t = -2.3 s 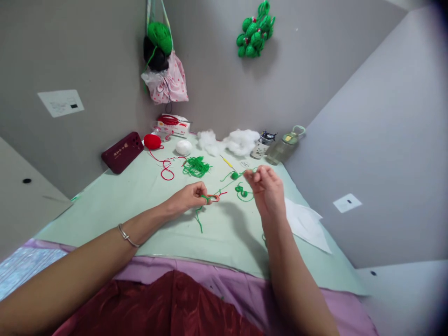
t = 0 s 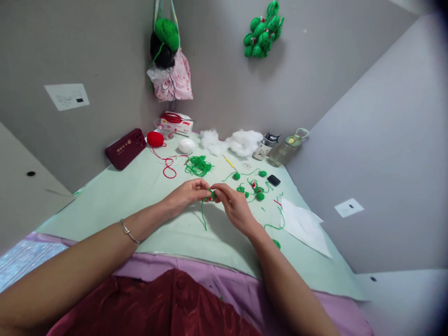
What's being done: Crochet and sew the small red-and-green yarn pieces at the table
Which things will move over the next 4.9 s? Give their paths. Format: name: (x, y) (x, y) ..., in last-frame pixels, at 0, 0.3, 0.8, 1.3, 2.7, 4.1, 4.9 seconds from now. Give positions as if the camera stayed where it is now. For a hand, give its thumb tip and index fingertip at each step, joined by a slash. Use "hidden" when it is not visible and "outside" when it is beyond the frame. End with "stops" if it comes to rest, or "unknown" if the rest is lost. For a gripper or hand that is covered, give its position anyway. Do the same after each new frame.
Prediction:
metal yarn needle: (212, 190) (218, 188) (213, 192) (213, 191) (226, 185) (222, 193) (220, 191)
left hand: (213, 193)/(210, 192) (212, 189)/(207, 188) (210, 184)/(205, 182) (211, 184)/(205, 182) (214, 196)/(209, 193) (214, 195)/(215, 194) (215, 195)/(216, 193)
right hand: (217, 192)/(210, 191) (220, 189)/(217, 188) (211, 194)/(211, 197) (210, 194)/(213, 195) (226, 185)/(227, 190) (229, 189)/(223, 192) (224, 191)/(219, 191)

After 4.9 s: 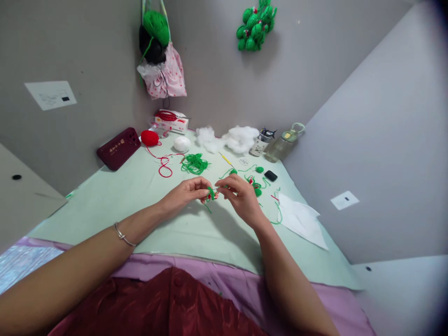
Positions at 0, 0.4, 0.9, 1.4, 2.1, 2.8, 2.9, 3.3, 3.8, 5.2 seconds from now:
small red-and-green crochet piece: (211, 193) (209, 197) (210, 194) (206, 185) (206, 186) (206, 192) (207, 192) (208, 188) (211, 193) (209, 190)
metal yarn needle: (216, 189) (209, 192) (286, 159) (210, 188) (212, 187) (213, 186) (215, 186) (219, 188) (223, 190) (216, 188)
left hand: (211, 192)/(212, 190) (211, 197)/(208, 195) (210, 196)/(207, 192) (207, 185)/(202, 183) (212, 188)/(202, 188) (208, 193)/(209, 190) (208, 190)/(209, 187) (208, 188)/(206, 185) (211, 193)/(212, 193) (209, 188)/(211, 187)
right hand: (220, 188)/(214, 188) (212, 193)/(208, 196) (283, 161)/(283, 164) (210, 189)/(209, 190) (210, 188)/(210, 191) (219, 191)/(216, 195) (219, 191)/(216, 196) (213, 191)/(214, 191) (219, 186)/(214, 189) (223, 186)/(217, 186)

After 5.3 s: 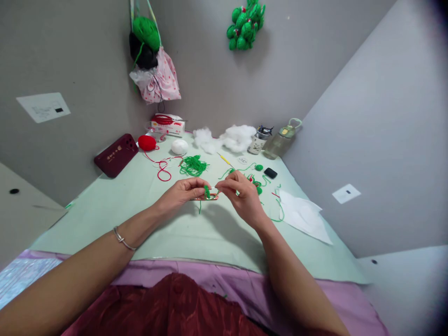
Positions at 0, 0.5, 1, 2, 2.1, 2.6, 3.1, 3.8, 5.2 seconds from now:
metal yarn needle: (215, 189) (215, 190) (214, 190) (208, 189) (213, 186) (239, 172) (232, 175) (216, 190) (208, 191)
left hand: (207, 190)/(210, 189) (207, 192)/(211, 191) (207, 190)/(210, 190) (210, 193)/(206, 192) (211, 195)/(205, 194) (211, 200)/(204, 196) (210, 191)/(211, 193) (208, 190)/(209, 191) (209, 193)/(207, 197)
right hand: (221, 187)/(216, 189) (222, 187)/(216, 190) (221, 187)/(215, 190) (211, 189)/(208, 191) (207, 194)/(203, 195) (244, 166)/(242, 176) (235, 177)/(232, 178) (222, 189)/(217, 192) (211, 193)/(206, 194)

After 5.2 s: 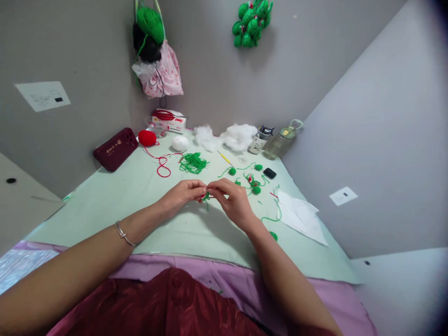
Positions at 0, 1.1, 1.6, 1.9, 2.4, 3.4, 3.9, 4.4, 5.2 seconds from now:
small red-and-green crochet piece: (207, 195) (203, 190) (204, 188) (204, 191) (201, 206) (204, 191) (204, 193) (207, 193) (201, 190)
metal yarn needle: (208, 189) (295, 156) (216, 186) (215, 187) (211, 199) (214, 190) (212, 192) (210, 187) hidden
left hand: (209, 191)/(207, 195) (206, 187)/(203, 189) (207, 185)/(207, 189) (208, 187)/(208, 192) (205, 205)/(206, 209) (207, 188)/(207, 190) (207, 191)/(208, 194) (209, 190)/(209, 191) (206, 189)/(201, 189)
right hand: (211, 190)/(206, 191) (295, 158)/(292, 166) (223, 185)/(217, 188) (224, 185)/(217, 191) (217, 198)/(210, 201) (221, 189)/(216, 192) (219, 191)/(213, 194) (217, 188)/(212, 189) (284, 163)/(279, 171)

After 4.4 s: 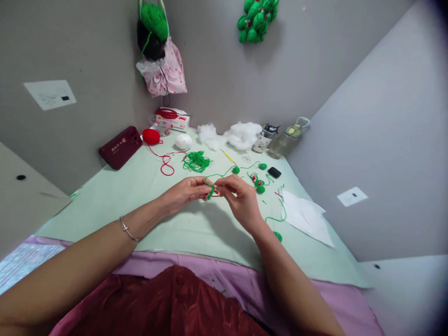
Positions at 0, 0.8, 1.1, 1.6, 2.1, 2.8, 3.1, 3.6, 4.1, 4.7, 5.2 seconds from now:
small red-and-green crochet piece: (211, 191) (204, 189) (208, 190) (210, 189) (202, 179) (201, 180) (196, 172) (197, 174) (200, 177) (180, 178) (163, 178)
orange thread snips: (216, 194) (216, 194) (216, 194) (212, 193) (209, 193) (219, 180) (235, 170) (215, 185) (215, 184) (233, 189) (233, 189)
metal yarn needle: (214, 186) hidden hidden hidden hidden (215, 220) (215, 220) (215, 220) (215, 220) (212, 210) (199, 189)
left hand: (212, 189)/(212, 190) (209, 188)/(204, 188) (212, 186)/(207, 187) (211, 182)/(208, 193) (209, 181)/(206, 181) (208, 184)/(207, 182) (204, 176)/(202, 174) (205, 177)/(201, 174) (206, 180)/(204, 177) (187, 183)/(190, 181) (196, 186)/(194, 190)
right hand: (220, 186)/(216, 187) (291, 161)/(285, 170) (260, 168)/(261, 160) (214, 191)/(214, 193) (222, 196)/(222, 206) (226, 184)/(221, 184) (237, 183)/(233, 172) (216, 182)/(209, 188) (216, 182)/(210, 188) (217, 216)/(216, 220) (228, 193)/(226, 195)

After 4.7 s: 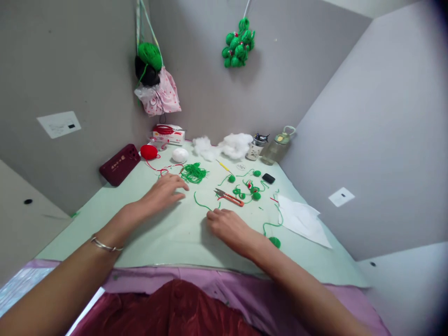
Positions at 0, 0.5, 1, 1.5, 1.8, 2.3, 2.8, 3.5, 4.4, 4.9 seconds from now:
small red-and-green crochet piece: (176, 191) (161, 193) stops
small red-and-green crochet piece: (250, 187) (250, 187) (250, 187) (249, 184) (226, 185) (219, 197) (211, 195) (212, 192) (208, 197) (209, 198)
metal yarn needle: (209, 220) (196, 200) (210, 206) hidden hidden hidden hidden hidden (219, 187) (216, 191)
short green yarn strand: (200, 203) (217, 214) (264, 181) hidden hidden hidden hidden hidden hidden hidden
left hand: (184, 196)/(187, 193) (193, 198)/(191, 202) (208, 207)/(207, 210) (214, 207)/(212, 208) (216, 190)/(213, 189) (213, 201)/(210, 192) (210, 198)/(205, 197) (209, 190)/(205, 196) (210, 196)/(211, 194) (211, 196)/(211, 195)
right hand: (215, 226)/(214, 230) (223, 202)/(221, 204) (270, 175)/(268, 175) (252, 184)/(253, 187) (227, 186)/(230, 191) (216, 189)/(218, 193) (210, 196)/(212, 197) (210, 195)/(215, 202) (226, 188)/(222, 188) (226, 189)/(218, 192)

